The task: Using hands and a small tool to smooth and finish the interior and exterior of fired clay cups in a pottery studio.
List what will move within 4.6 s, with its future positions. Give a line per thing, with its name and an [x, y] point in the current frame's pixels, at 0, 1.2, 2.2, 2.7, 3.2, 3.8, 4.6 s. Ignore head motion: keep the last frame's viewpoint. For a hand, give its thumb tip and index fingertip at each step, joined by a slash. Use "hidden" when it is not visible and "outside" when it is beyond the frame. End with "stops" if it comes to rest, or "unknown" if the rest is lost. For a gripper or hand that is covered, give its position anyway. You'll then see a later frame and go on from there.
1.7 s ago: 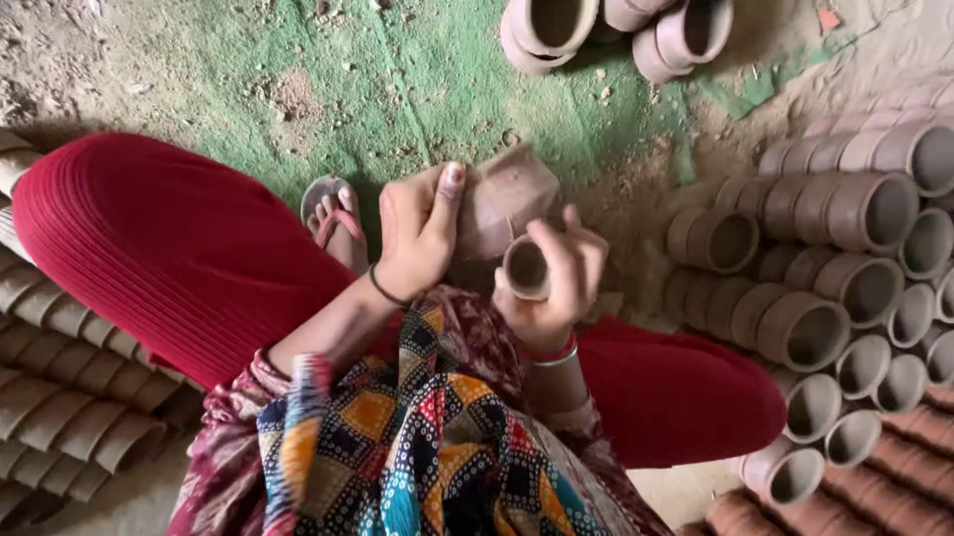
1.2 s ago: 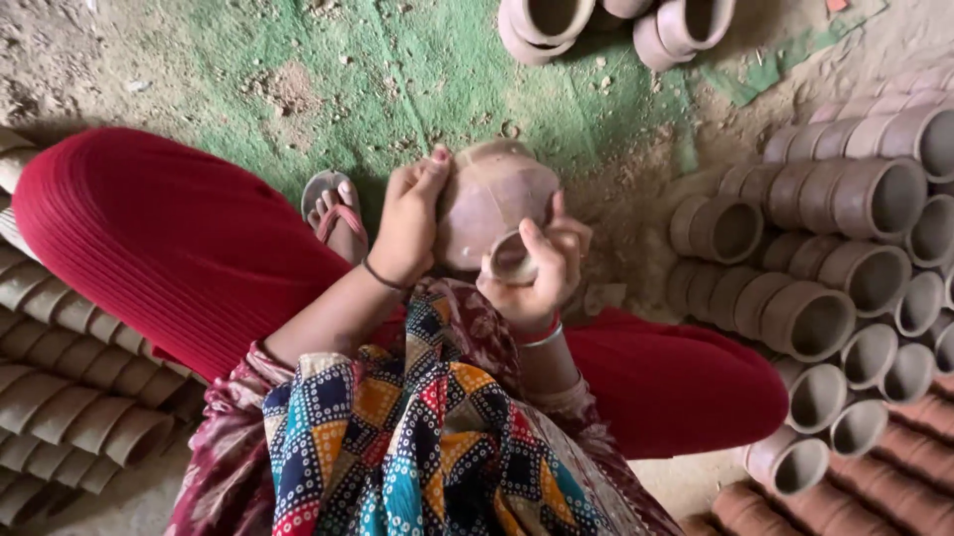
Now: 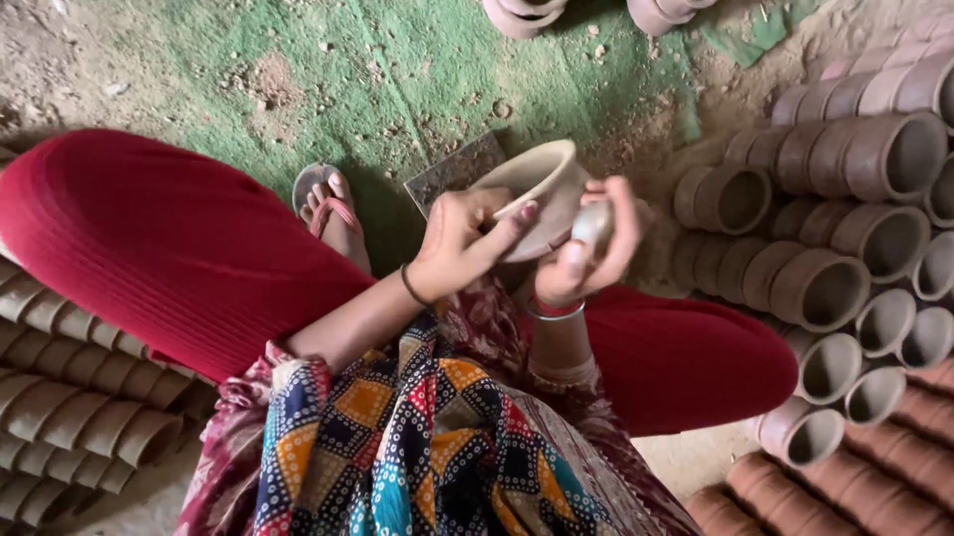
clay bowl: [529, 201] [489, 201] [506, 243] [508, 225] [527, 230] [520, 266] [526, 253]
small metal ring scraper: [590, 226] [507, 250] [601, 251] [584, 224] [622, 236] [621, 265] [618, 263]
left hand: [529, 213]/[508, 228] [431, 162]/[445, 199] [436, 236]/[486, 188] [533, 295]/[541, 230] [490, 220]/[526, 193] [436, 256]/[504, 232] [481, 302]/[524, 252]
right hand: [581, 247]/[618, 182] [476, 258]/[514, 209] [585, 280]/[589, 220] [581, 245]/[570, 195] [628, 256]/[607, 208] [612, 291]/[608, 240] [602, 280]/[604, 240]

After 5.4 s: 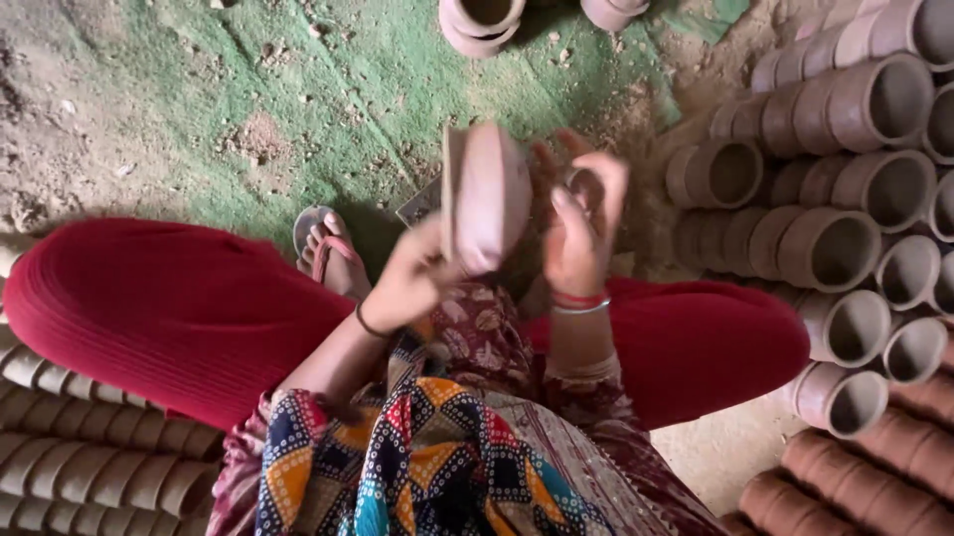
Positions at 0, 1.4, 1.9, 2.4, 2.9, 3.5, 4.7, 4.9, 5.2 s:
clay bowl: [483, 198] [426, 190] [395, 170] [427, 205] [454, 223] [477, 217] [478, 245] [474, 244] [466, 249]
small metal ring scraper: [581, 191] [479, 181] [457, 268] [513, 254] [521, 234] [532, 239] [529, 238] [525, 242] [571, 259]
left hand: [479, 262]/[486, 233] [348, 157]/[398, 143] [308, 173]/[353, 136] [349, 186]/[408, 159] [380, 193]/[417, 181] [414, 185]/[442, 214] [452, 254]/[416, 265] [452, 257]/[408, 267] [425, 254]/[398, 270]
right hand: [557, 194]/[583, 168] [456, 216]/[494, 130] [431, 293]/[463, 228] [496, 280]/[540, 210] [495, 249]/[517, 197] [515, 237]/[552, 187] [505, 262]/[534, 191] [496, 252]/[518, 202] [565, 259]/[542, 228]

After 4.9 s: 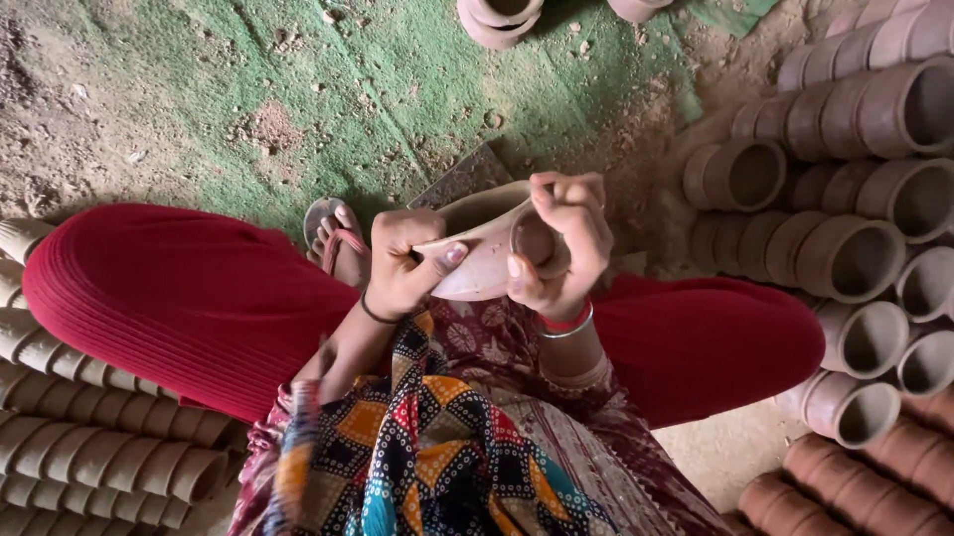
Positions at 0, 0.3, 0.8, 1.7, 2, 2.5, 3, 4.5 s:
clay bowl: [486, 241] [479, 246] [470, 248] [464, 232] [452, 225] [460, 229] [503, 246] [468, 234]
small metal ring scraper: [538, 241] [585, 260] [566, 259] [537, 259] [515, 262] [522, 260] [584, 180] [559, 223]
left hand: [464, 253]/[419, 261] [437, 249]/[409, 264] [444, 271]/[399, 271] [467, 258]/[416, 267] [473, 257]/[433, 263] [471, 260]/[435, 269] [468, 257]/[435, 257] [479, 286]/[460, 266]
right hand: [509, 250]/[533, 200] [579, 260]/[557, 228] [551, 275]/[563, 221] [543, 260]/[545, 214] [483, 275]/[501, 232] [512, 255]/[510, 222] [605, 186]/[577, 156] [553, 218]/[550, 197]

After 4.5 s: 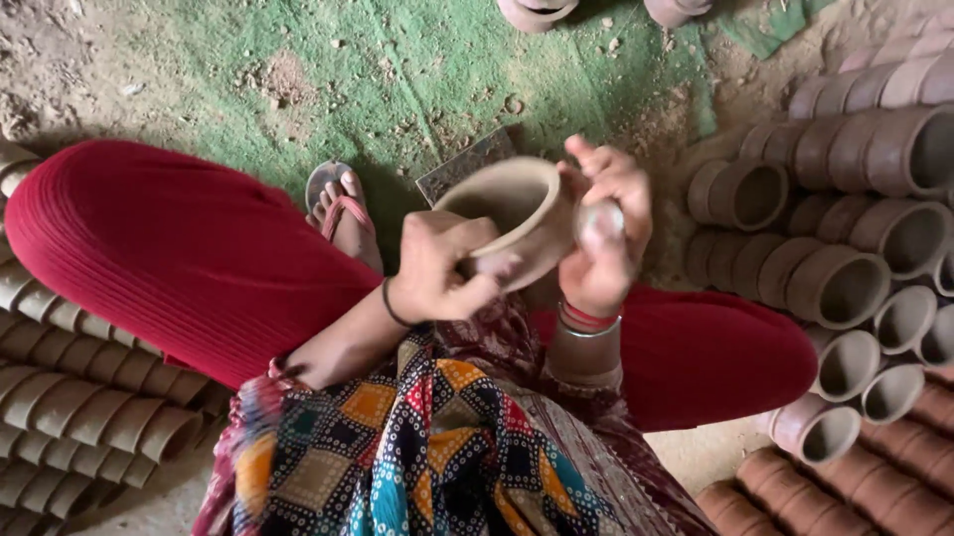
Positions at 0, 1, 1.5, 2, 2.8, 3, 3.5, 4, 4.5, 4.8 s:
clay bowl: [504, 222] [504, 233] [505, 255] [516, 257] [532, 235] [528, 222] [539, 248] [527, 224] [509, 225] [494, 221]
small metal ring scraper: [601, 223] [552, 280] [584, 271] [596, 271] [605, 199] [597, 208] [567, 175] [602, 228] [549, 256] [539, 262]
left hand: [505, 276]/[489, 253] [495, 261]/[464, 272] [483, 267]/[449, 274] [484, 272]/[438, 274] [505, 258]/[500, 253] [520, 260]/[519, 248] [510, 276]/[513, 273] [523, 239]/[479, 245] [509, 228]/[480, 245] [481, 220]/[463, 243]
right hand: [597, 218]/[594, 195] [528, 289]/[543, 258] [564, 288]/[569, 255] [584, 282]/[585, 253] [630, 189]/[599, 179] [596, 200]/[600, 187] [612, 194]/[586, 161] [623, 217]/[603, 202] [519, 245]/[547, 226] [524, 257]/[553, 226]

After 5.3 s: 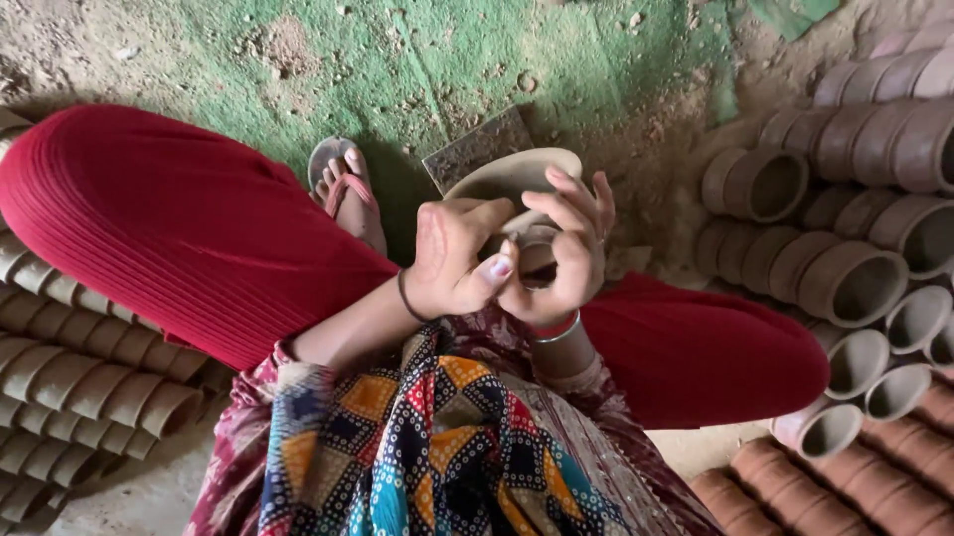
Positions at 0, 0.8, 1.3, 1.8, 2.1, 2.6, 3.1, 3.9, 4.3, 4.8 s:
clay bowl: [514, 201] [520, 222] [555, 243] [508, 205] [517, 194] [508, 194] [529, 200] [530, 191] [550, 186] [561, 256]
small metal ring scraper: [535, 256] [571, 257] [628, 195] [560, 264] [545, 247] [516, 238] [590, 246] [620, 222] [588, 239] hidden
left hand: [518, 257]/[507, 219] [506, 229]/[469, 250] [513, 251]/[497, 243] [515, 234]/[513, 219] [526, 237]/[501, 221] [521, 245]/[530, 200] [412, 172]/[540, 199] [464, 162]/[495, 171] [477, 162]/[499, 197] [574, 320]/[545, 307]
right hand: [510, 238]/[547, 229] [539, 237]/[564, 223] [657, 183]/[625, 180] [541, 250]/[560, 231] [510, 235]/[534, 224] [483, 228]/[507, 207] [556, 251]/[586, 219] [644, 208]/[635, 183] [605, 236]/[611, 214] [598, 330]/[579, 277]

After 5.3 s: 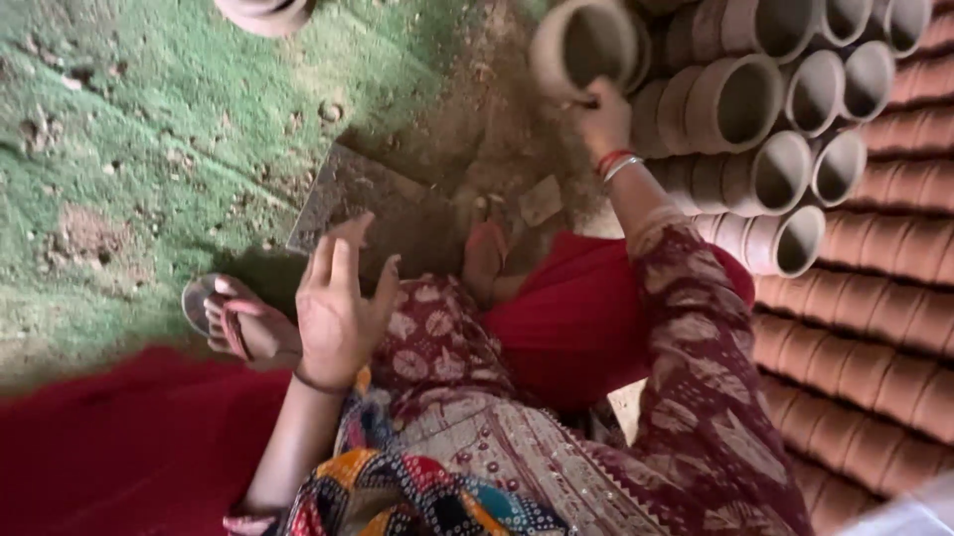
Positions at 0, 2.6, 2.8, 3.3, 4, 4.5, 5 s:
clay bowl: [584, 49] hidden hidden [522, 331] stops
small metal ring scraper: hidden hidden hidden hidden [466, 242] [455, 270] [386, 289]
clay bowl: hidden outside outside [313, 153] [362, 225] [378, 290] [344, 293]
left hand: [389, 257]/[363, 213] outside outside [230, 272]/[218, 264] [316, 244]/[258, 170] [309, 279]/[333, 211] [344, 291]/[247, 187]
right hand: [570, 102]/[583, 100] [436, 271]/[418, 254] [409, 242]/[388, 224] [374, 149]/[328, 140] [479, 253]/[471, 183] [437, 290]/[441, 221] [369, 313]/[354, 273]

